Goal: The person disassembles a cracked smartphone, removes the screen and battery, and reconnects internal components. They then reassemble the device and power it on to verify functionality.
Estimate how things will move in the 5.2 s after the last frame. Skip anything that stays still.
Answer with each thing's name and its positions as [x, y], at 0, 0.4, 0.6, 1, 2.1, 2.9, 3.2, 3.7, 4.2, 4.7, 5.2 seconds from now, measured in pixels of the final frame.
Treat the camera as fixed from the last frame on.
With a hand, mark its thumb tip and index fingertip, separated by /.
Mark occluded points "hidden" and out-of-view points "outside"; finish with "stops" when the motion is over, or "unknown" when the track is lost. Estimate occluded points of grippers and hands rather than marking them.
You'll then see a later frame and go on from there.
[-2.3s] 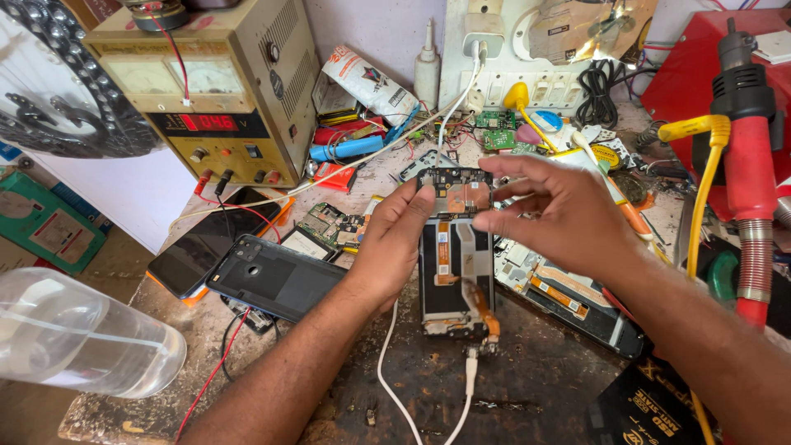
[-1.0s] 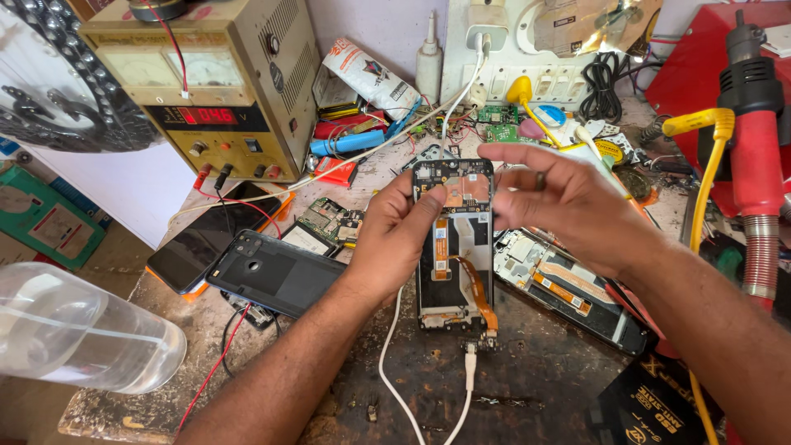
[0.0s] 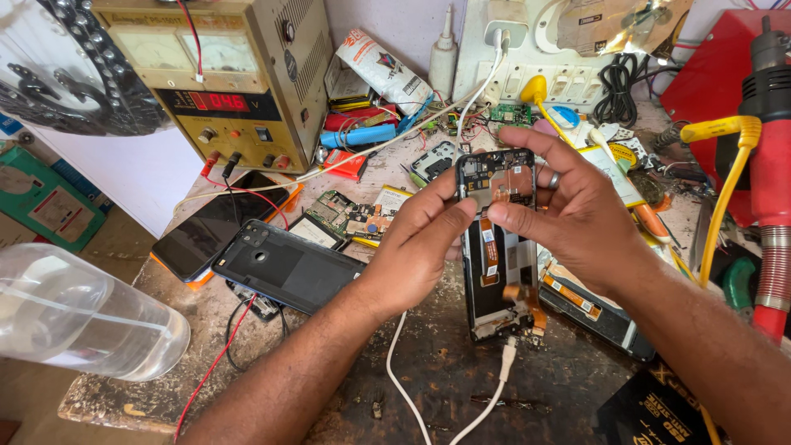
opened black smartphone: [501, 245] [500, 244] [498, 247] [498, 243] [455, 206] [474, 228] [453, 213] [454, 225] [476, 235] [475, 229] [468, 227]
orange flex ribbon cable: [533, 304] [535, 296] [529, 301] [523, 303] [509, 250] [514, 254] [517, 235] [516, 245] [509, 251] [497, 240] [484, 207]
white charging cable: [501, 387] [501, 386] [499, 385] [493, 374] [506, 340] [520, 357] [508, 338] [494, 352] [503, 354] [514, 341] [518, 336]
left hand: [467, 208]/[492, 179] [468, 206]/[491, 180] [483, 222]/[499, 182] [483, 241]/[486, 167] [442, 181]/[441, 154] [460, 202]/[460, 171] [428, 179]/[418, 142] [445, 191]/[438, 148] [469, 202]/[468, 166] [468, 210]/[477, 191] [461, 205]/[468, 186]
right hand: [495, 213]/[501, 139] [496, 215]/[502, 137] [497, 215]/[500, 141] [494, 218]/[495, 139] [497, 248]/[497, 200] [497, 217]/[497, 199] [523, 194]/[514, 170] [533, 200]/[519, 193] [495, 215]/[496, 203] [490, 211]/[492, 196] [488, 214]/[484, 189]

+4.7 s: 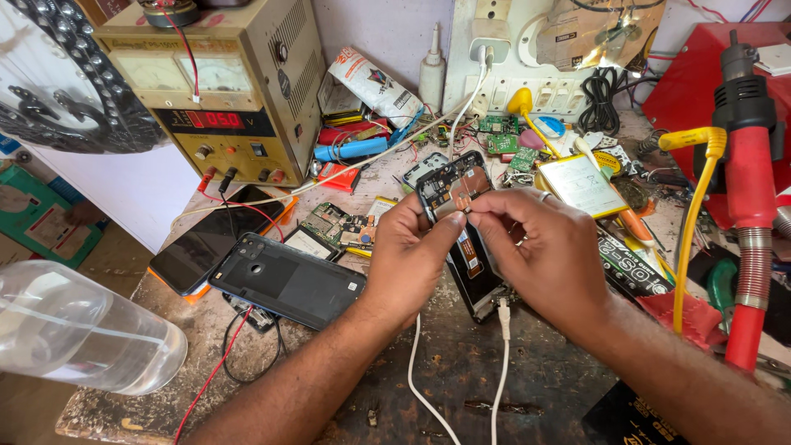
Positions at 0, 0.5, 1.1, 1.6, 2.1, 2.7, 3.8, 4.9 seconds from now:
opened black smartphone: [466, 237] [459, 236] [465, 237] [471, 237] [484, 233] [488, 232] [454, 238] [477, 256]
orange flex ribbon cable: [487, 247] [473, 216] [472, 217] [487, 244] hidden hidden [474, 249] [492, 273]
white charging cable: [507, 346] [511, 341] [525, 345] [530, 342] [546, 337] [544, 337] [505, 357] [506, 382]
left hand: [458, 219]/[467, 200] [452, 214]/[458, 196] [456, 210]/[460, 206] [454, 218]/[466, 198] [479, 218]/[476, 174] [482, 219]/[454, 156] [445, 203]/[448, 189] [471, 235]/[474, 210]
right hand: [479, 219]/[480, 205] [477, 222]/[473, 198] [483, 226]/[475, 202] [490, 219]/[476, 196] [497, 208]/[484, 192] [498, 211]/[487, 190] [491, 226]/[466, 202] [484, 233]/[476, 200]

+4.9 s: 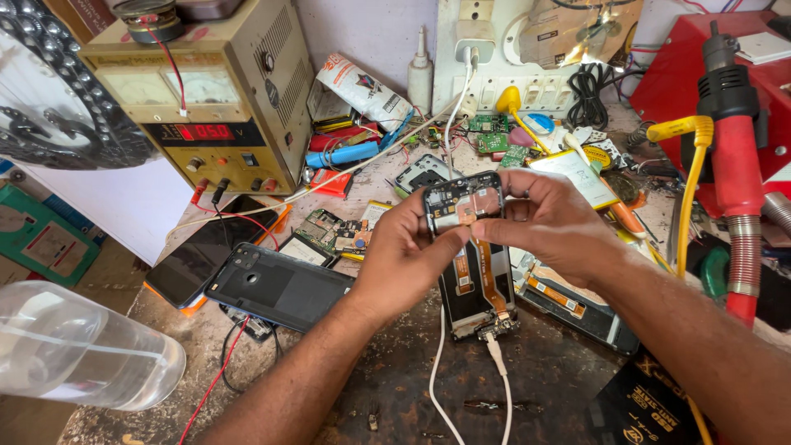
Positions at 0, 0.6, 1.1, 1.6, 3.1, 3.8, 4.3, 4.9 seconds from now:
opened black smartphone: [472, 256] [444, 227] [442, 224] [443, 215] [477, 230] [479, 230] [466, 236] [457, 240]
orange flex ribbon cable: [488, 272] [464, 234] [462, 228] hidden hidden hidden hidden hidden
silver phone battery with yellow edges: [576, 178] [566, 176] [521, 170] [458, 225] [483, 253] [485, 254] [476, 261] [463, 257]
white charging cable: [506, 381] [502, 340] [509, 329] [532, 338] [523, 351] [527, 353] [518, 359] [503, 368]
left hand: [465, 235]/[467, 210] [419, 201]/[417, 182] [413, 194]/[414, 173] [405, 190]/[416, 177] [484, 240]/[485, 209] [487, 245]/[486, 206] [476, 243]/[470, 220] [437, 211]/[453, 207]
right hand: [478, 232]/[469, 200] [548, 201]/[578, 168] [508, 212]/[525, 144] [452, 267]/[464, 198] [496, 198]/[497, 183] [504, 201]/[497, 182] [498, 236]/[475, 196] [494, 223]/[468, 199]

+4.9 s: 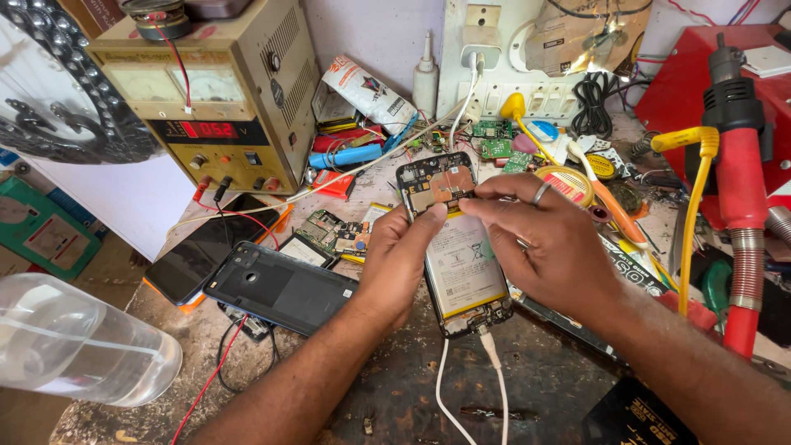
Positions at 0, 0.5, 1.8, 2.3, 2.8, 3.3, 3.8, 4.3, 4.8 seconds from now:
opened black smartphone: [457, 245] [447, 239] [457, 225] [507, 199] [504, 223] [489, 231] [484, 233] [487, 227] [469, 232]
silver phone battery with yellow edges: [463, 262] [455, 263] [467, 240] hidden hidden hidden hidden hidden hidden
white charging cable: [501, 375] [501, 366] [538, 347] [582, 328] [581, 339] [555, 344] [556, 347] [555, 346] [526, 351]
left hand: [438, 215]/[455, 212] [435, 213]/[449, 214] [402, 192]/[442, 201] [470, 229]/[453, 169] [454, 202]/[430, 210] [453, 207]/[438, 166] [446, 204]/[440, 182] [440, 200]/[445, 202] [435, 197]/[437, 208]
right hand: [495, 228]/[469, 204] [478, 241]/[459, 204] [440, 275]/[450, 201] [542, 194]/[506, 152] [550, 209]/[496, 161] [535, 221]/[468, 185] [515, 207]/[456, 204] [524, 204]/[466, 178] [501, 196]/[464, 192]

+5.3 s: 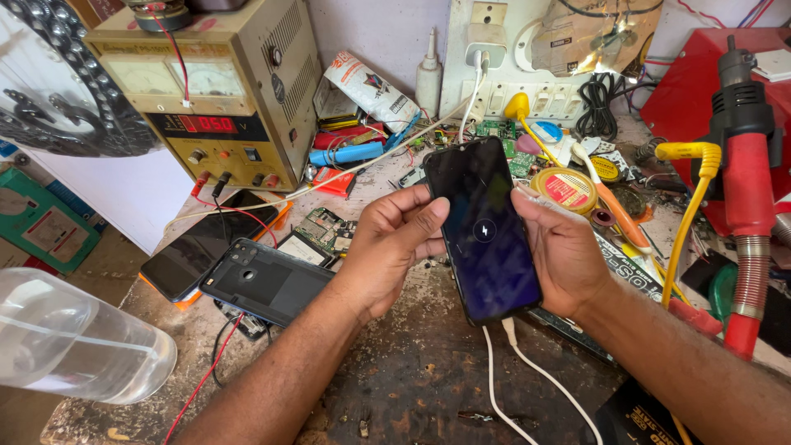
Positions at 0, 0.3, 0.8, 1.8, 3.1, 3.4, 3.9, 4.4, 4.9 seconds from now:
white charging cable: [524, 358] [513, 359] [512, 357] [500, 364] stops
right hand: [521, 190]/[505, 165] [517, 198]/[484, 183] [520, 188]/[511, 153] [516, 193]/[499, 177] [522, 194]/[497, 180] [521, 193]/[492, 184] [522, 194]/[501, 179] [522, 197]/[511, 181] [519, 196]/[492, 179]

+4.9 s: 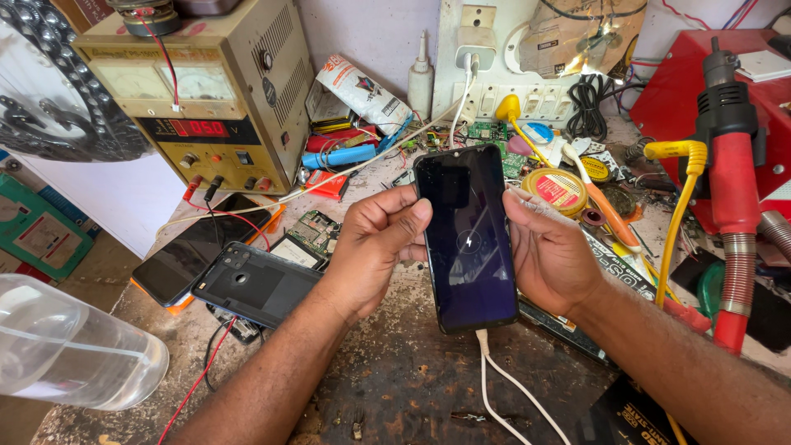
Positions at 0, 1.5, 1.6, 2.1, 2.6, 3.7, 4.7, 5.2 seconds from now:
opened black smartphone: [467, 239] [467, 240] [467, 240] [466, 239] [467, 240] [450, 261] [441, 230] [442, 233]
white charging cable: [496, 366] [495, 366] [495, 366] [495, 366] [495, 367] [492, 384] [474, 359] [476, 364]
left hand: [424, 207]/[429, 205] [422, 210]/[427, 202] [422, 209]/[427, 202] [423, 209]/[428, 203] [422, 210]/[427, 204] [452, 214]/[452, 208] [436, 184]/[440, 169] [439, 185]/[443, 170]
right hand: [510, 197]/[484, 181] [512, 196]/[491, 181] [512, 196]/[491, 180] [514, 197]/[494, 180] [511, 196]/[484, 180] [490, 213]/[470, 206] [492, 219]/[476, 218] [490, 221]/[479, 221]

